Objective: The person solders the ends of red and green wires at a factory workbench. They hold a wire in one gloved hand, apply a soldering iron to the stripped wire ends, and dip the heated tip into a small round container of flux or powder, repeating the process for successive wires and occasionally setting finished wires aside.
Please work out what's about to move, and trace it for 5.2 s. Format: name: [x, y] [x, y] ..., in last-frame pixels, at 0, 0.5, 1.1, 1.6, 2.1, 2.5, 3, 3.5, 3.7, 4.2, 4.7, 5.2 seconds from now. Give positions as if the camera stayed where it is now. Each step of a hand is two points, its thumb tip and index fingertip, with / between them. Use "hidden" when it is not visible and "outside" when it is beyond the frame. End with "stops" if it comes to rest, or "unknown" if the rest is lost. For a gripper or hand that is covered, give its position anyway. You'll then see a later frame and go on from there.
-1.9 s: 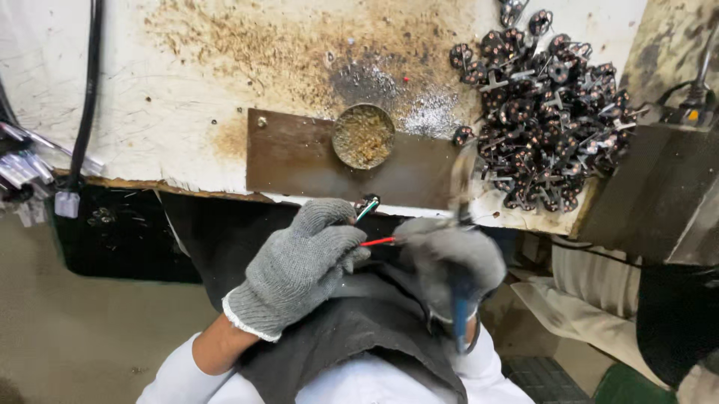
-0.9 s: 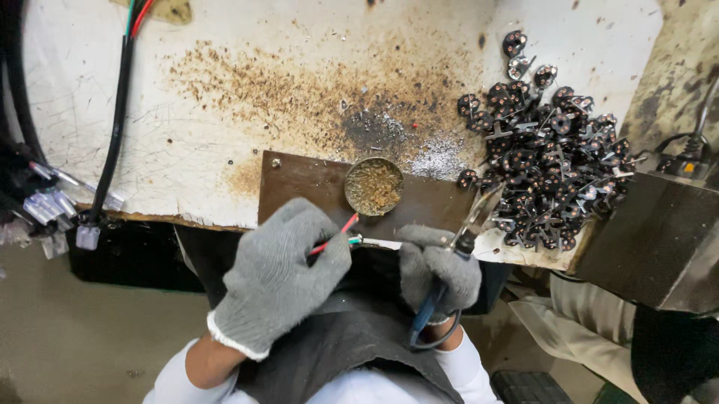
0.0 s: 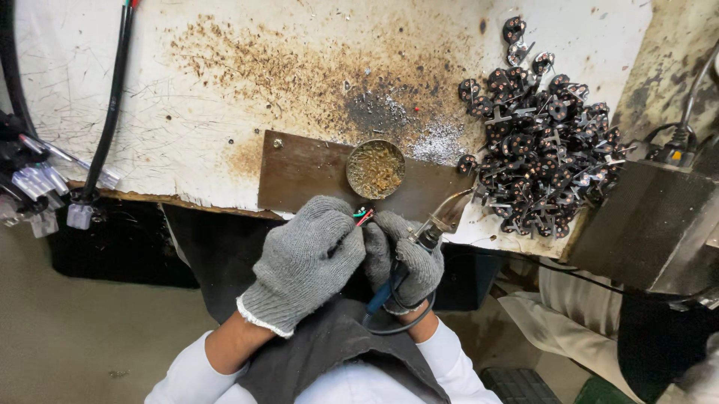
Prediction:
blue-handled soldering iron: [416, 249] [457, 269] [470, 254] [413, 287] [440, 271] [447, 282] [442, 275] [427, 283] [433, 281] [496, 255] [470, 236] [480, 243]
black cable with red and green wires: [359, 219] [365, 225] [365, 229] [362, 225] [363, 223] [364, 227] [363, 222] [356, 223] [356, 222] [364, 214] [337, 211] [347, 216]
left hand: [356, 231]/[350, 224] [364, 235]/[354, 229] [364, 239]/[351, 235] [368, 233]/[350, 231] [366, 233]/[350, 230] [367, 237]/[350, 233] [371, 235]/[354, 229] [370, 231]/[352, 230] [371, 231]/[354, 229] [370, 222]/[356, 220] [345, 217]/[330, 220] [345, 221]/[332, 219]
right hand: [372, 224]/[376, 220] [435, 259]/[428, 243] [433, 236]/[425, 235] [398, 268]/[402, 257] [413, 262]/[414, 247] [414, 277]/[417, 260] [415, 262]/[412, 248] [403, 274]/[409, 256] [416, 257]/[414, 247] [503, 252]/[516, 211] [463, 189]/[492, 177] [451, 215]/[476, 203]

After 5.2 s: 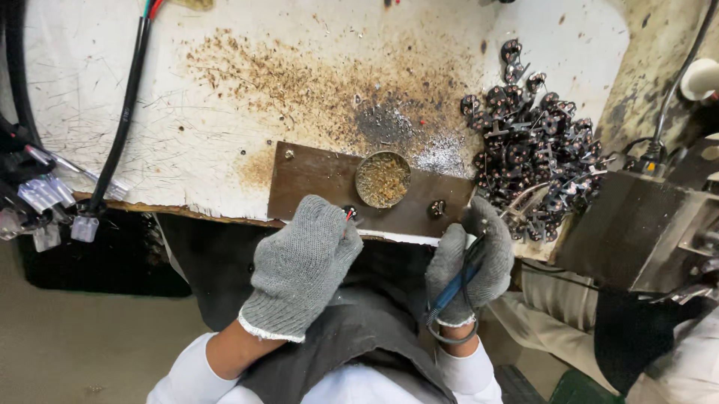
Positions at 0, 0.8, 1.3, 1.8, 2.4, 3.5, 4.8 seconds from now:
blue-handled soldering iron: [477, 249] [442, 240] [435, 263] [465, 243] [445, 255] [438, 267] [416, 252]
black cable with red and green wires: [346, 223] [332, 225] [311, 225] [334, 146] outside hidden hidden
black cable with red and green wires: [128, 99] [128, 99] [128, 99] [128, 99] [375, 277] [379, 266] [353, 242]
small round black connector: [437, 209] [437, 209] [437, 209] [437, 209] [437, 209] [437, 209] [392, 219]
left hand: [349, 229]/[337, 227] [347, 229]/[331, 234] [309, 247]/[294, 216] outside [329, 269]/[342, 246] [364, 276]/[365, 273] [369, 241]/[356, 233]
right hand: [449, 223]/[474, 211] [430, 215]/[436, 209] [417, 223]/[421, 213] [437, 233]/[468, 206] [421, 254]/[446, 216] [391, 276]/[423, 245] [393, 228]/[399, 216]

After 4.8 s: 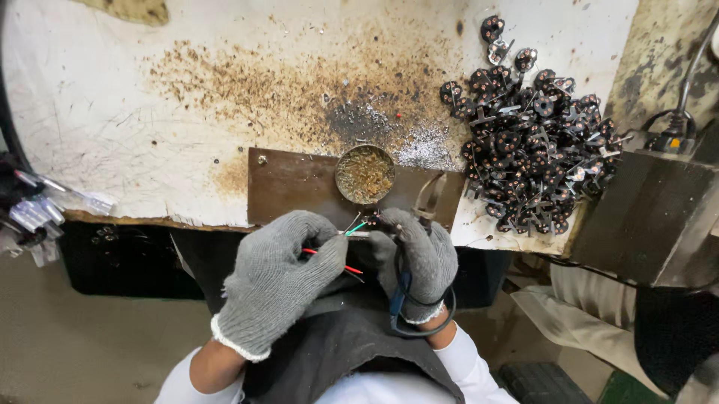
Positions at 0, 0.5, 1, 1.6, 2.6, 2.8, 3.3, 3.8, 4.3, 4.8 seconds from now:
blue-handled soldering iron: [411, 249] [452, 287] [440, 288] [437, 295] [501, 252] [458, 263] [426, 281] [440, 269] [452, 250] [409, 247]
black cable with red and green wires: [335, 244] [343, 248] [343, 247] [345, 249] [348, 243] [349, 241] [363, 251] [372, 254] [337, 241] [334, 227]
small round black connector: [370, 218] [367, 216] [367, 215] [365, 218] [368, 215] [367, 215] [374, 231] [369, 243] [357, 238] [364, 227]
left hand: [354, 241]/[343, 233] [368, 249]/[354, 239] [372, 244]/[357, 234] [370, 249]/[356, 242] [373, 236]/[358, 231] [371, 237]/[356, 235] [371, 262]/[369, 241] [375, 267]/[371, 251] [356, 235]/[343, 234] [347, 225]/[340, 216]
right hand: [387, 226]/[392, 213] [422, 286]/[423, 259] [415, 281]/[416, 254] [410, 286]/[419, 259] [461, 235]/[481, 203] [441, 250]/[467, 221] [397, 256]/[399, 247] [401, 254]/[451, 216] [402, 239]/[437, 227] [353, 241]/[384, 226]

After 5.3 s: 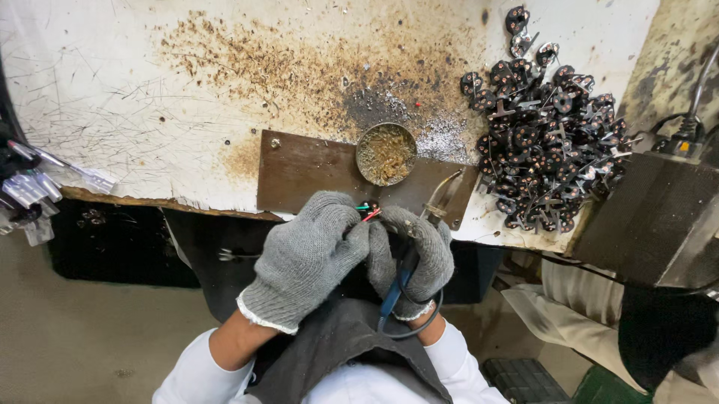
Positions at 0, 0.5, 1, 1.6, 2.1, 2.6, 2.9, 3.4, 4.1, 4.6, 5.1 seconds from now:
blue-handled soldering iron: [418, 238] [442, 261] [425, 291] [449, 284] [430, 285] [443, 266] [588, 300] [526, 226] [471, 213] [463, 222] [439, 210]
black cable with red and green wires: [362, 217] [359, 223] [362, 231] [371, 229] [369, 222] [361, 214] [361, 213] [369, 217] [322, 214] [324, 211] [348, 217]
small round black connector: [370, 209] [369, 213] [371, 222] [378, 225] [374, 217] [368, 206] [373, 202] [380, 206] [339, 201] [338, 197] [358, 205]
left hand: [366, 232]/[354, 219] [366, 231]/[349, 225] [370, 238]/[350, 228] [368, 241]/[352, 232] [370, 231]/[354, 225] [369, 225]/[351, 220] [370, 226]/[351, 221] [376, 228]/[357, 225] [330, 218]/[312, 212] [332, 214]/[312, 214] [357, 223]/[340, 221]
right hand: [378, 225]/[390, 216] [415, 245]/[429, 226] [397, 281]/[407, 256] [420, 274]/[423, 252] [409, 281]/[414, 250] [413, 255]/[413, 236] [507, 220]/[524, 221] [495, 202]/[526, 199] [435, 201]/[453, 186] [431, 202]/[428, 196] [416, 196]/[424, 182]

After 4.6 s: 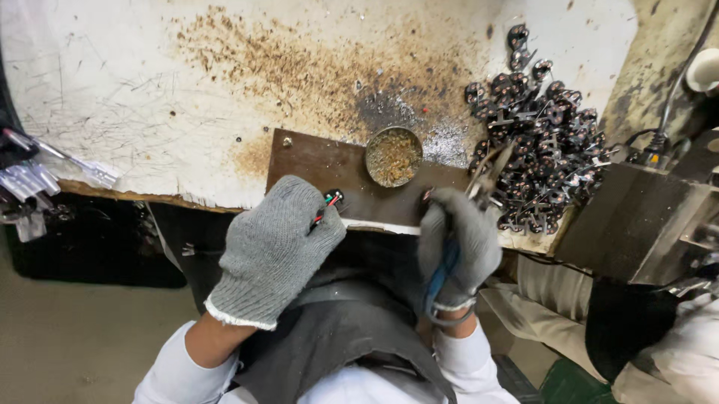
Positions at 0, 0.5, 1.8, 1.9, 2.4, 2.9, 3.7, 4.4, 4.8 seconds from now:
blue-handled soldering iron: [463, 224] [439, 212] [431, 234] [449, 225] [470, 234] [590, 265] [446, 253] [442, 252] [438, 272]
black cable with red and green wires: [322, 211] [345, 217] outside outside outside hidden hidden hidden hidden
black cable with red and green wires: hidden hidden hidden hidden outside [366, 263] [380, 252] [369, 269] [375, 251]
small round black connector: [334, 198] [353, 205] outside outside outside hidden hidden hidden hidden
small round black connector: [429, 195] hidden [407, 204] stops
left hand: [335, 214]/[317, 213] [359, 223]/[343, 222] outside outside outside/[1, 164] [360, 268]/[361, 260] [383, 260]/[382, 257] [383, 293]/[375, 289] [379, 253]/[377, 242]
right hand: [432, 204]/[430, 199] [416, 198]/[426, 185] [409, 204]/[425, 182] [425, 208]/[441, 179] [454, 220]/[471, 190] [504, 261]/[547, 237] [394, 261]/[435, 220] [391, 265]/[432, 223] [393, 269]/[443, 243]

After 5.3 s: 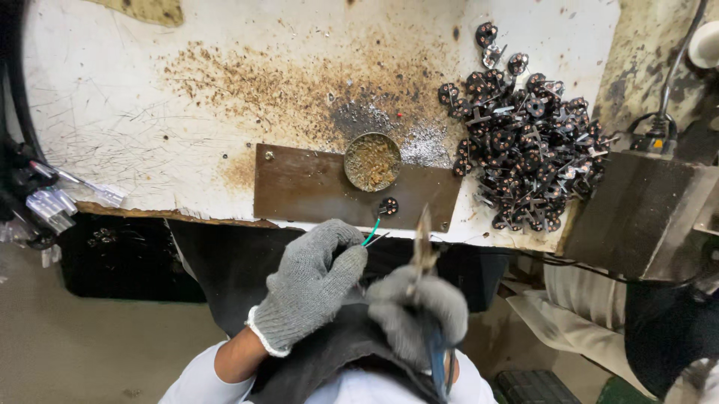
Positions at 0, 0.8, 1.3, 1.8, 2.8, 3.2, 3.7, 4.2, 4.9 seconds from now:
blue-handled soldering iron: [427, 297] [452, 249] [409, 237] [453, 281] [448, 282] [454, 284] [428, 284] [483, 260] [482, 237]
black cable with red and green wires: [366, 241] [369, 262] [333, 235] [353, 243] [357, 243] [358, 248] [360, 244] stops
small round black connector: [389, 206] [389, 206] [374, 212] [372, 205] [372, 210] [371, 208] stops
left hand: [363, 258]/[362, 251] [380, 262]/[373, 250] [352, 224]/[343, 220] [370, 244]/[360, 229] [370, 244]/[360, 232] [372, 246]/[360, 236] [373, 244]/[362, 233] [373, 239]/[361, 229] [372, 237]/[362, 230]
right hand: [384, 288]/[394, 247] [411, 246]/[452, 216] [379, 225]/[390, 212] [432, 276]/[431, 256] [422, 275]/[423, 253] [425, 274]/[431, 254] [405, 288]/[417, 258] [470, 260]/[470, 244] [463, 245]/[488, 223]

